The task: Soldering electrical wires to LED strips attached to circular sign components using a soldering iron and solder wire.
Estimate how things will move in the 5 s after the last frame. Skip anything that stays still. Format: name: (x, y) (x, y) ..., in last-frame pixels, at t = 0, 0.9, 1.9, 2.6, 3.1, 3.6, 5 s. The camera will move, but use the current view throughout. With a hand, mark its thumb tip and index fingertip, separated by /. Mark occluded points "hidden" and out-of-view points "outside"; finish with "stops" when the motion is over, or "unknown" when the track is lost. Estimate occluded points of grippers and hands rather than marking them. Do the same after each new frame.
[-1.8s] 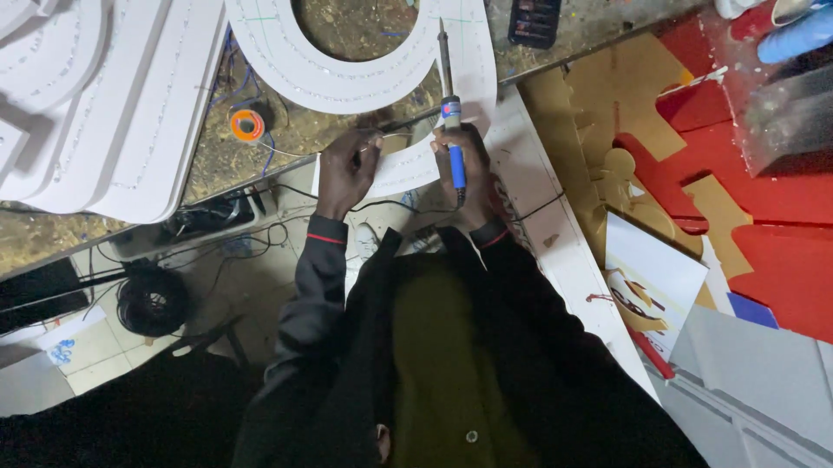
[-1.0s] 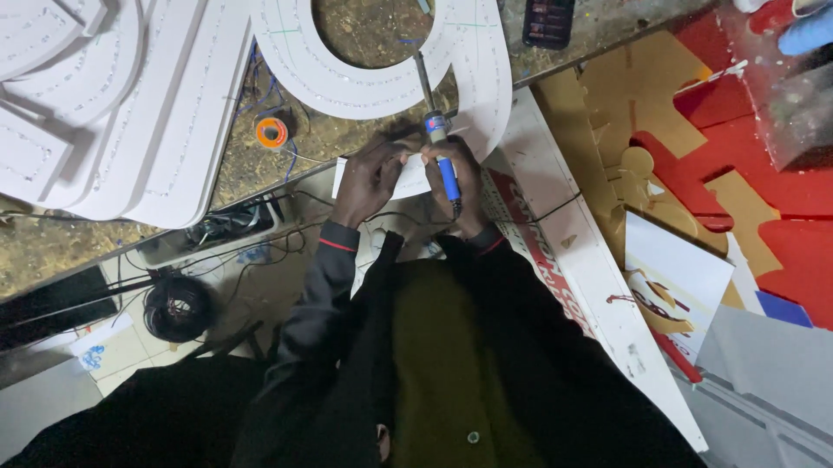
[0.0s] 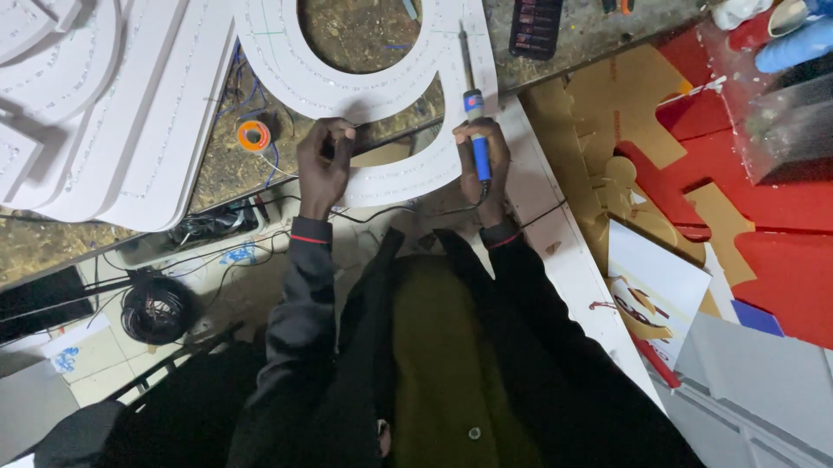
blue-handled soldering iron: (474, 107) (536, 81) (523, 105) (520, 100) (517, 102) (521, 105) (509, 109)
orange solder spool: (252, 135) (252, 135) (279, 115) (284, 119) stops
silver solder wire strand: (280, 169) (296, 157) (345, 87) (355, 98) stops
left hand: (349, 129)/(351, 127) (348, 103)/(352, 109) (422, 60)/(429, 57) (429, 75)/(429, 76) (430, 74)/(430, 78) (430, 74)/(429, 81) (429, 68)/(432, 71)
right hand: (460, 133)/(462, 136) (553, 103)/(541, 76) (554, 117)/(537, 109) (541, 108)/(534, 102) (538, 117)/(532, 103) (539, 121)/(536, 108) (526, 122)/(522, 111)

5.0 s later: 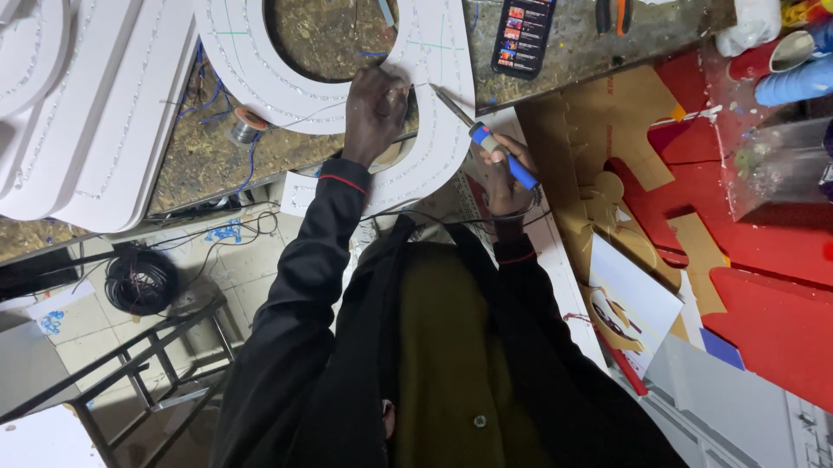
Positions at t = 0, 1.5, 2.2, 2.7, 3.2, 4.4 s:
silver solder wire strand: (319, 112) (331, 93) (298, 123) (321, 110) (326, 107) (327, 107)
left hand: (399, 88)/(403, 90) (320, 94)/(322, 100) (378, 84)/(378, 81) (403, 87)/(401, 90) stops

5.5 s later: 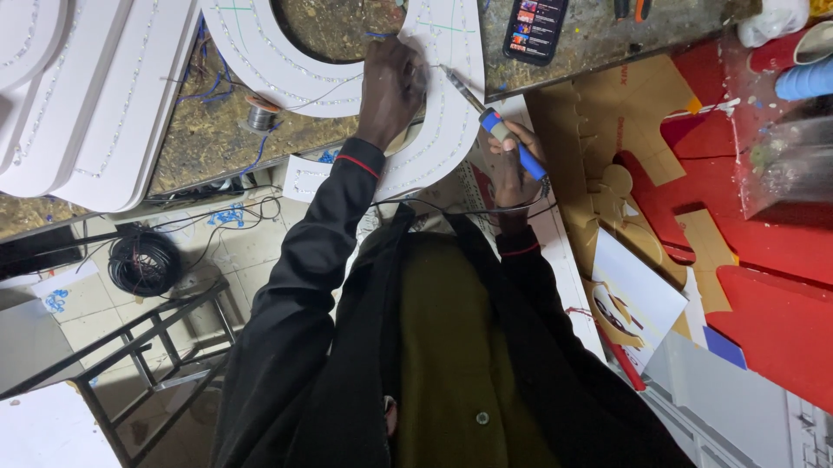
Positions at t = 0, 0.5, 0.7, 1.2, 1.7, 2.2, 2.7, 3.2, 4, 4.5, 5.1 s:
blue-handled soldering iron: (492, 121) (491, 123) (491, 123) (492, 123) (492, 124) (472, 113) (437, 107) (427, 115) (516, 128) (524, 123) (498, 130)
silver solder wire strand: (333, 90) (333, 89) (332, 88) (333, 88) (325, 95) (288, 114) (325, 92) (321, 95) (329, 90) (312, 91) (300, 96)
left hand: (417, 67)/(415, 72) (415, 67)/(413, 72) (416, 68)/(413, 74) (416, 70)/(411, 75) (408, 61)/(413, 66) (364, 87)/(356, 55) (262, 141)/(263, 139) (256, 147)/(257, 146) (409, 89)/(428, 86) (417, 54)/(439, 56) (428, 50)/(433, 59)
right hand: (509, 141)/(509, 124) (509, 141)/(508, 126) (507, 140)/(506, 125) (508, 141)/(507, 127) (509, 142)/(509, 125) (493, 134)/(493, 113) (461, 132)/(462, 107) (451, 138)/(450, 116) (533, 153)/(535, 134) (542, 148)/(541, 130) (514, 152)/(513, 136)

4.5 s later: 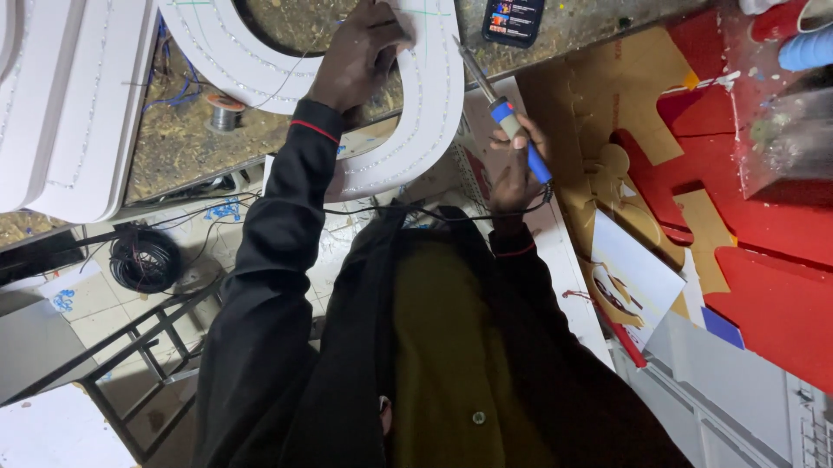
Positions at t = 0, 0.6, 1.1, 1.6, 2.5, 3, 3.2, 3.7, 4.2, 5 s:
blue-handled soldering iron: (502, 113) (477, 121) (469, 121) (469, 122) (465, 122) (460, 125) (460, 124) (462, 124) (472, 125) (478, 124)
silver solder wire strand: (280, 88) (270, 95) (269, 97) (416, 55) (415, 52) (416, 55) (416, 55) (417, 50) hidden hidden
left hand: (387, 43)/(411, 44) (400, 38)/(407, 47) (400, 34)/(408, 45) (407, 36)/(411, 40) (405, 39)/(406, 44) (404, 42)/(408, 39) (401, 42)/(408, 35) (402, 43)/(406, 42) (402, 41)/(406, 46) (420, 30)/(417, 34)
right hand: (522, 139)/(521, 120) (493, 145)/(493, 127) (485, 147)/(484, 127) (485, 146)/(484, 128) (480, 146)/(481, 127) (469, 152)/(473, 133) (468, 152)/(474, 131) (470, 152)/(475, 132) (481, 155)/(484, 134) (487, 154)/(491, 133)

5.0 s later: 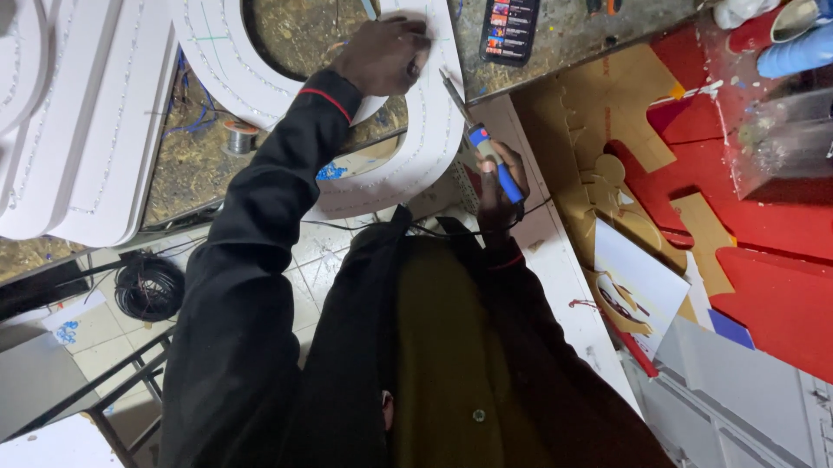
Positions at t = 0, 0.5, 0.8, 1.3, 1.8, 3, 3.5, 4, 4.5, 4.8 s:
blue-handled soldering iron: (479, 137) (494, 139) (490, 144) (492, 136) (483, 92) (386, 117) (372, 90) (331, 110) (378, 113) (410, 134)
short black wire: hidden hidden hidden hidden hidden (174, 103) (247, 117) (301, 147) (273, 109) (291, 105)
left hand: (420, 53)/(417, 57) (412, 61)/(414, 58) (407, 61)/(415, 61) (403, 53)/outside (123, 136)/(134, 106) (174, 107)/(174, 91) (226, 117)/(233, 111) (294, 144)/(296, 138) (260, 105)/(267, 103) (312, 76)/(312, 62)
right hand: (489, 164)/(492, 144) (503, 166)/(507, 147) (499, 171)/(503, 151) (499, 166)/(503, 143) (510, 113)/(504, 87) (414, 145)/(408, 115) (361, 148)/(361, 116) (308, 160)/(305, 153) (366, 160)/(368, 141) (416, 191)/(426, 138)

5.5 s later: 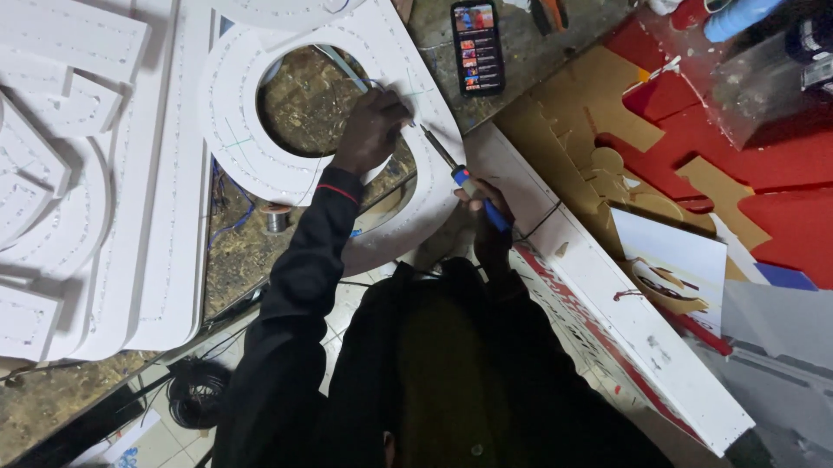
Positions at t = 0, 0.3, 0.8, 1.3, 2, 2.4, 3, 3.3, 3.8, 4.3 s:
silver solder wire strand: (310, 185) (311, 187) (310, 183) (310, 184) (308, 183) (309, 183) (309, 181) (309, 180) (297, 166) (297, 166)

